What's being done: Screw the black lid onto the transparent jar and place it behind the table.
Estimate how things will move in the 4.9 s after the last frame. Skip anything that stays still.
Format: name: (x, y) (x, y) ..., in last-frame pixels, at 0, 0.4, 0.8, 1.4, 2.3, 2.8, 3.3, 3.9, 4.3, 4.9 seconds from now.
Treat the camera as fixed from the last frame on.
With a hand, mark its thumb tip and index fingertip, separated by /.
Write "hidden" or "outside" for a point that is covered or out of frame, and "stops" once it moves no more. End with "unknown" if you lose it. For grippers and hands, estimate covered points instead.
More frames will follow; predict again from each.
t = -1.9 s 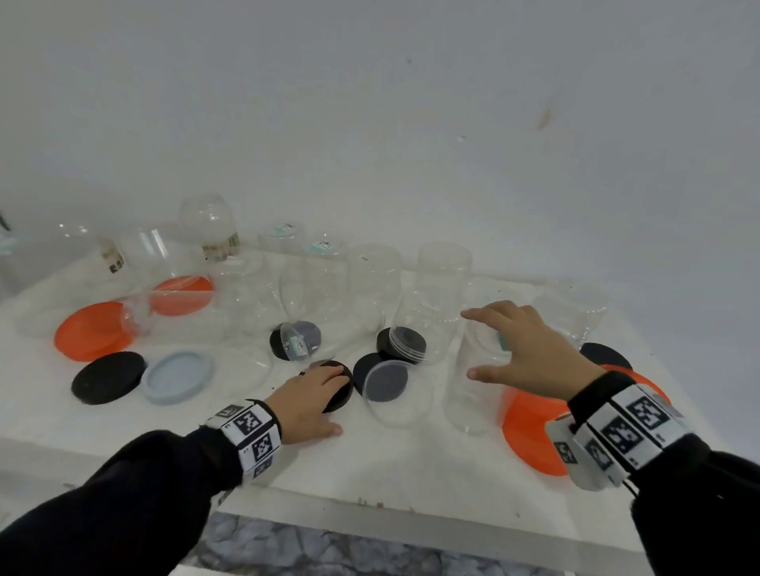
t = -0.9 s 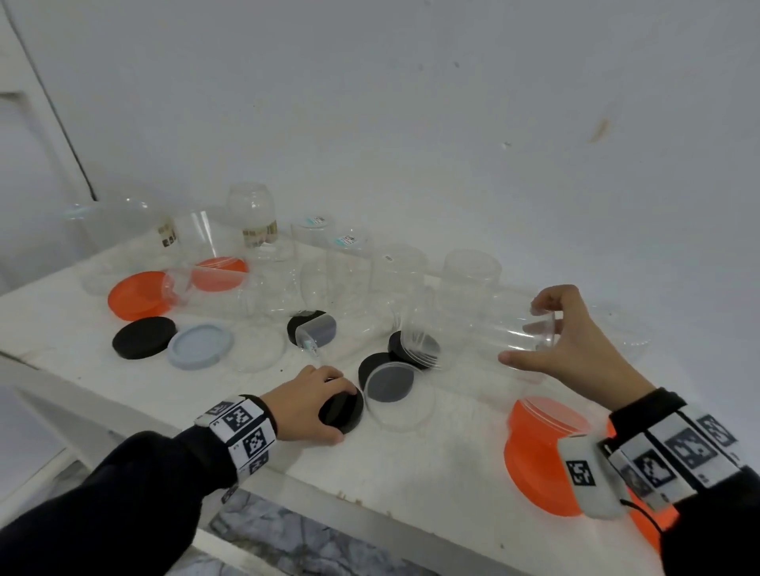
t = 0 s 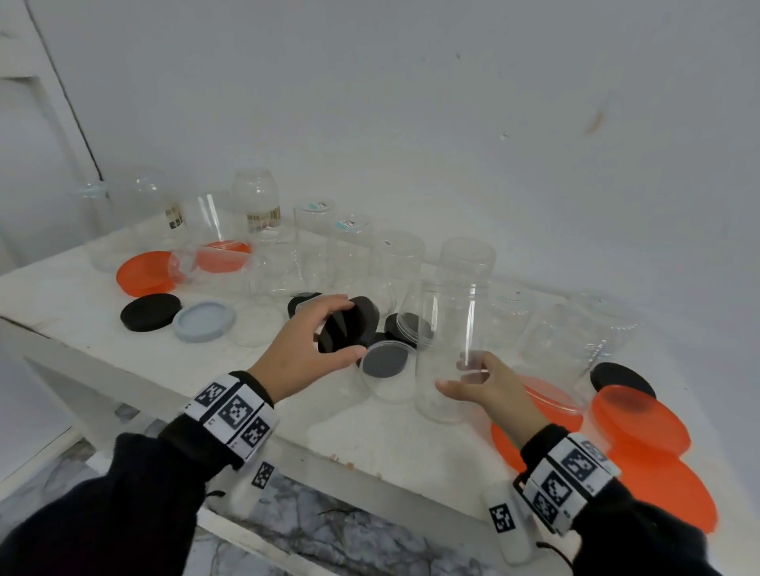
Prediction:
black screw lid: (348, 325) (403, 297) (440, 300) (474, 330) (464, 329) (466, 334) stops
tall transparent jar: (451, 350) (449, 363) (458, 372) (455, 382) (457, 385) (455, 387) stops
left hand: (363, 349)/(358, 302) (415, 316)/(413, 276) (451, 323)/(446, 283) (483, 357)/(486, 316) (484, 375)/(461, 314) (472, 379)/(472, 327) (484, 382)/(475, 327) (470, 382)/(471, 324) stops
right hand: (434, 382)/(455, 358) (437, 396)/(462, 364) (440, 398)/(470, 363) (443, 402)/(468, 366) (462, 360)/(437, 296) (482, 365)/(423, 319) (438, 354)/(453, 314) (464, 368)/(421, 317) (429, 349)/(462, 325) (434, 354)/(441, 314)

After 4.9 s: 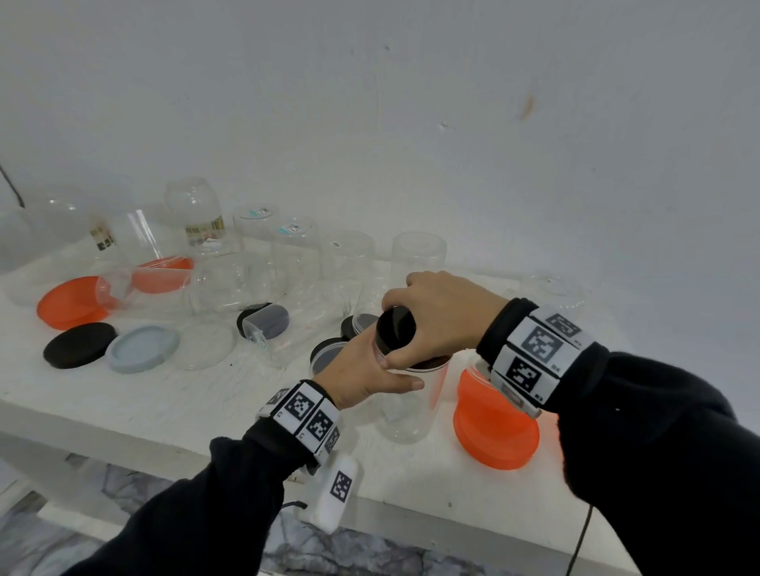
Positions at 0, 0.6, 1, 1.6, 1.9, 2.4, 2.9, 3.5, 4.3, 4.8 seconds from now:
black screw lid: (412, 337) (413, 338) (412, 344) (412, 347) (416, 350) (420, 352) (418, 356) (418, 359) (418, 365) (407, 319)
tall transparent jar: (408, 392) (409, 394) (409, 399) (409, 402) (413, 404) (413, 408) (412, 411) (411, 416) (412, 421) (385, 383)
left hand: (421, 383)/(419, 326) (428, 385)/(425, 323) (437, 388)/(422, 325) (427, 393)/(417, 332) (436, 395)/(416, 333) (440, 401)/(420, 334) (438, 403)/(417, 337) (440, 409)/(418, 339) (441, 415)/(415, 343) (401, 383)/(389, 300)
right hand: (380, 357)/(387, 314) (397, 369)/(373, 322) (397, 379)/(373, 322) (398, 381)/(366, 329) (371, 364)/(394, 323) (375, 368)/(394, 322) (372, 363)/(405, 328) (376, 377)/(394, 329) (376, 385)/(399, 342) (371, 330)/(385, 293)

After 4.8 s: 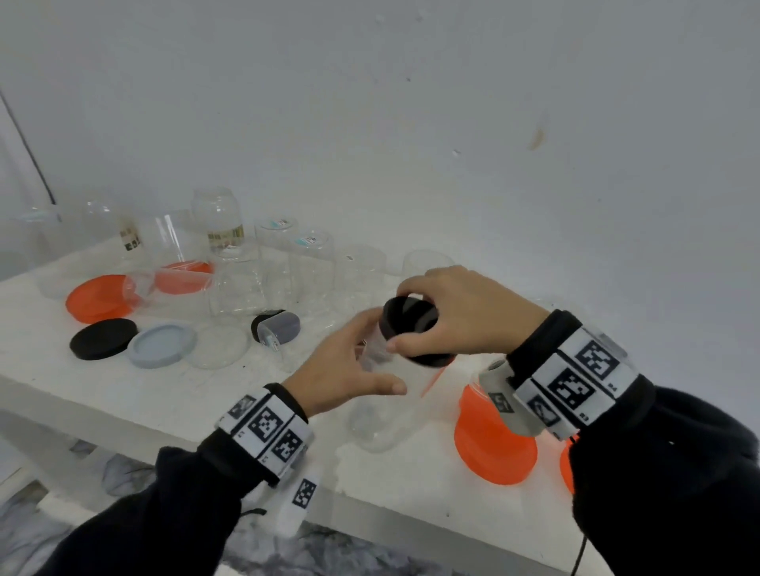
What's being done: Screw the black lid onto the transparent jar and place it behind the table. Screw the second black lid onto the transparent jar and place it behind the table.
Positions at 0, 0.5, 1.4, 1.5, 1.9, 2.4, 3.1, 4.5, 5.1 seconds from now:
black screw lid: (417, 330) (414, 194) (408, 203) (408, 206) (413, 217) stops
tall transparent jar: (393, 390) (372, 208) (390, 231) (395, 235) (407, 247) (408, 250) stops
tall transparent jar: (312, 335) (312, 335) (312, 335) (312, 335) (312, 335) (312, 335) (312, 335) (325, 318) (335, 311)
left hand: (408, 389)/(400, 312) (276, 236)/(276, 213) (294, 231)/(299, 214) (293, 231)/(298, 214) (291, 232)/(297, 215) (289, 222)/(297, 216) (290, 232)/(294, 216) (318, 347)/(303, 293) (328, 350)/(298, 285)
right hand: (383, 338)/(397, 305) (389, 188)/(412, 159) (390, 208)/(408, 185) (390, 212)/(406, 189) (397, 224)/(411, 206) (402, 228)/(412, 215) (394, 201)/(400, 184) (404, 339)/(382, 332) (338, 286)/(352, 293)

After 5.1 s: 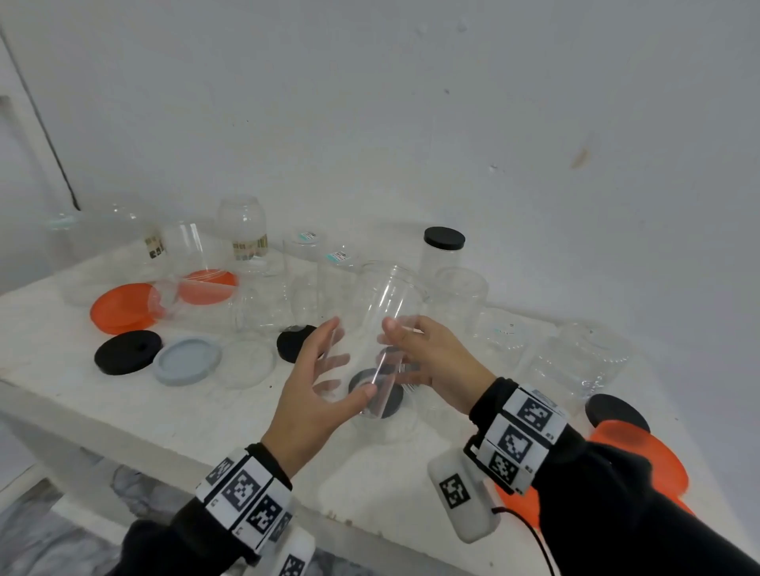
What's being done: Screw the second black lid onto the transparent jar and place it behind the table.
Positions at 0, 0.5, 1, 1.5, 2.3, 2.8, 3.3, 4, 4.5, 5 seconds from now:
black screw lid: (298, 344) (302, 343) (312, 353) (320, 378) (231, 337) (236, 312) (297, 318) (291, 317) stops
tall transparent jar: (373, 338) (394, 320) (386, 333) (383, 335) (314, 349) (294, 356) (293, 366) (284, 367) stops
left hand: (376, 391)/(341, 316) (297, 355)/(299, 340) (309, 378)/(313, 342) (309, 406)/(330, 349) (229, 360)/(239, 319) (238, 334)/(239, 291) (300, 342)/(306, 295) (266, 354)/(259, 288) (302, 358)/(286, 303) (302, 356)/(289, 305)
right hand: (386, 320)/(391, 320) (380, 313)/(417, 295) (371, 331)/(407, 314) (367, 336)/(408, 308) (297, 360)/(336, 315) (278, 377)/(312, 331) (276, 376)/(314, 328) (283, 367)/(336, 290) (267, 339)/(262, 292) (271, 341)/(252, 302)

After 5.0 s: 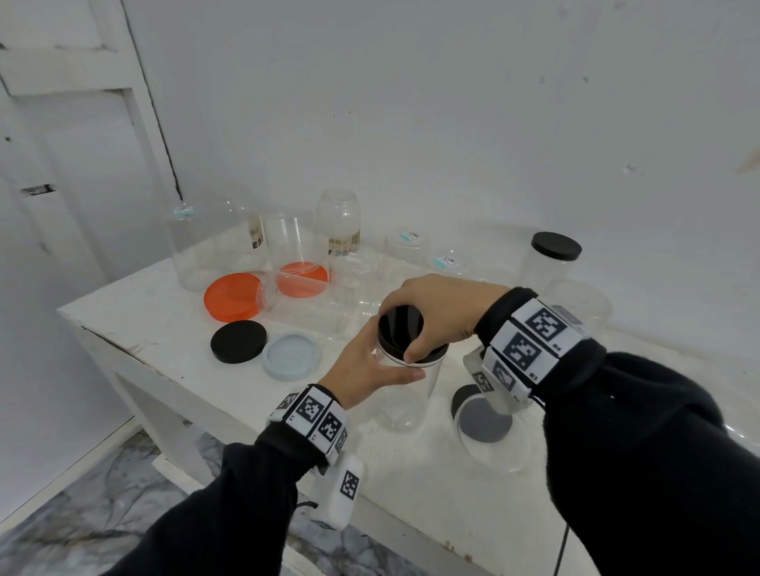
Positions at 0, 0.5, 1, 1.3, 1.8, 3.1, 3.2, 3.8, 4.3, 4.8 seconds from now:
left hand: (424, 373)/(406, 315) (428, 378)/(415, 321) (423, 380)/(412, 328) (430, 380)/(415, 321) (427, 380)/(414, 322) (433, 382)/(415, 321) (428, 380)/(412, 325) (433, 380)/(412, 320) (430, 378)/(411, 327) (439, 379)/(427, 316)
right hand: (400, 357)/(375, 311) (384, 359)/(387, 314) (410, 373)/(374, 322) (383, 360)/(400, 314) (390, 365)/(380, 313) (380, 357)/(388, 307) (404, 371)/(372, 318) (396, 363)/(377, 314) (383, 355)/(380, 311) (396, 344)/(400, 298)

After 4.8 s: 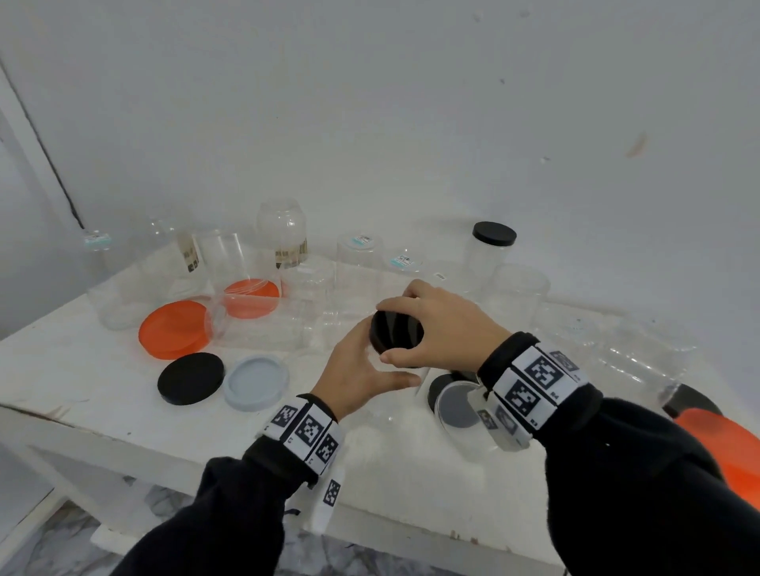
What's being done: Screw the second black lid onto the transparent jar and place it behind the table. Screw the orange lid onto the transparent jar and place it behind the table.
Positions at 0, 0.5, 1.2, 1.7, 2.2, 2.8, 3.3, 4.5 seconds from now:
black screw lid: (401, 336) (626, 255) (616, 255) (592, 259) (580, 252) (589, 251) stops
tall transparent jar: (389, 385) (558, 272) (591, 279) (578, 285) stops
wide transparent jar: hidden (519, 370) (519, 370) (519, 370) (519, 370) (519, 370) (517, 367) (689, 402)
left hand: (425, 378)/(401, 318) (473, 303)/(465, 276) (476, 295)/(470, 263) (478, 295)/(472, 264) (476, 296)/(470, 265) (475, 296)/(470, 265) (475, 295)/(470, 265) (620, 528)/(649, 492)
right hand: (378, 351)/(372, 304) (596, 257)/(623, 212) (600, 260)/(611, 231) (580, 267)/(583, 245) (578, 268)/(579, 251) (538, 349)/(517, 305) (531, 393)/(500, 321) (682, 433)/(743, 374)

